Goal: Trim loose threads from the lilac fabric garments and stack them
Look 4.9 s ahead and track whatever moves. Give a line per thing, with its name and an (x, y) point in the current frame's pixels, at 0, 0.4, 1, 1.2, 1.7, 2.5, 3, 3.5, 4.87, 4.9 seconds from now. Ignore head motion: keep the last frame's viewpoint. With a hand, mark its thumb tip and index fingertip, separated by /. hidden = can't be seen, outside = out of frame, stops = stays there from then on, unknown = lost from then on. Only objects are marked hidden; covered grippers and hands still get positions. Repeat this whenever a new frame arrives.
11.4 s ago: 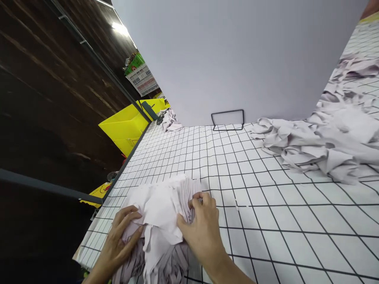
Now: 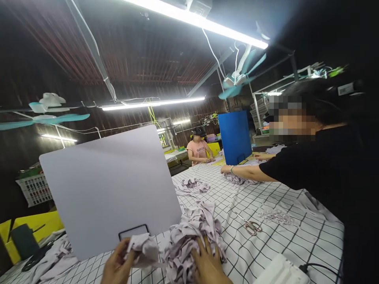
right hand: (195, 270)/(188, 254) outside outside outside outside outside outside outside outside outside

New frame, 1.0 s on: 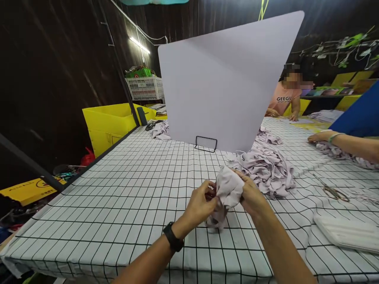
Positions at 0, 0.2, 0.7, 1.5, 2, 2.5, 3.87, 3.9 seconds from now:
lilac garment with straps: (226, 193) (229, 194) (235, 201) (237, 217) (233, 208) (233, 199) (211, 214) (211, 214)
left hand: (218, 200)/(217, 190) (208, 186)/(210, 180) (226, 215)/(220, 204) (237, 209)/(231, 213) (219, 177)/(211, 190) (189, 187)/(191, 189) (215, 258)/(214, 254) (213, 255)/(214, 254)
right hand: (226, 178)/(223, 170) (236, 179)/(234, 166) (251, 190)/(251, 177) (255, 199)/(260, 215) (261, 193)/(260, 203) (273, 172)/(268, 177) (228, 204)/(222, 207) (229, 202)/(224, 205)

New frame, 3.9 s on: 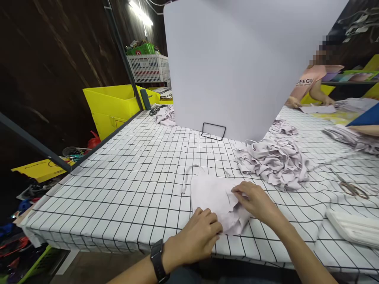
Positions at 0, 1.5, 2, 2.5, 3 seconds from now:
lilac garment with straps: (217, 202) hidden hidden (233, 207) (227, 206)

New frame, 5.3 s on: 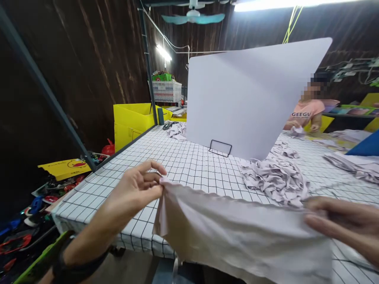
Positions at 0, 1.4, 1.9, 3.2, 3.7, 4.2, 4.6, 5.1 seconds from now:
lilac garment with straps: (243, 237) (206, 205) (208, 207) (211, 201) stops
small thread snips: hidden (237, 279) hidden (246, 250) (252, 222) (232, 216) (235, 217) (235, 214)
left hand: (167, 189)/(165, 177) (244, 242)/(241, 222) (245, 236)/(241, 220) (243, 242)/(241, 242) (221, 213)/(224, 210) (222, 202)/(223, 207) (222, 204)/(223, 209) (221, 205)/(223, 213)
right hand: (281, 214)/(285, 222) (236, 280)/outside outside (248, 251)/(236, 237) (239, 215)/(236, 217) (227, 202)/(229, 215) (228, 202)/(231, 214) (225, 201)/(235, 215)

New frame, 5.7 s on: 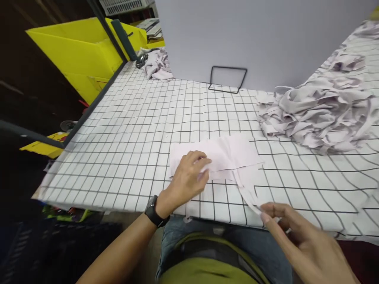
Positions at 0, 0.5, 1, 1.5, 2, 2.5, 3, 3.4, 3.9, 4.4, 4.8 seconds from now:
lilac garment with straps: (216, 159) (215, 166) (213, 175) (212, 173) (210, 174) (211, 181) (210, 174) (211, 170) (212, 170) (209, 171) (208, 172)
small thread snips: (213, 204) (190, 223) (204, 239) (213, 239) (216, 238) (219, 237) (223, 235) (226, 222) (218, 205) (215, 202) hidden
left hand: (207, 169)/(213, 165) (173, 228)/(185, 220) (169, 215)/(187, 205) (203, 223)/(201, 195) (205, 219)/(200, 192) (199, 220)/(202, 201) (194, 201)/(200, 197) (195, 182)/(198, 184) (196, 179)/(199, 182) (199, 183)/(199, 191) (198, 187)/(199, 196)
right hand: (254, 223)/(253, 215) (188, 228)/(190, 229) (205, 252)/(204, 255) (195, 235)/(199, 237) outside (225, 267)/(218, 240) (215, 218)/(214, 218) (213, 199)/(217, 217) (204, 184)/(207, 193) (202, 185)/(202, 185) (203, 193)/(203, 191)

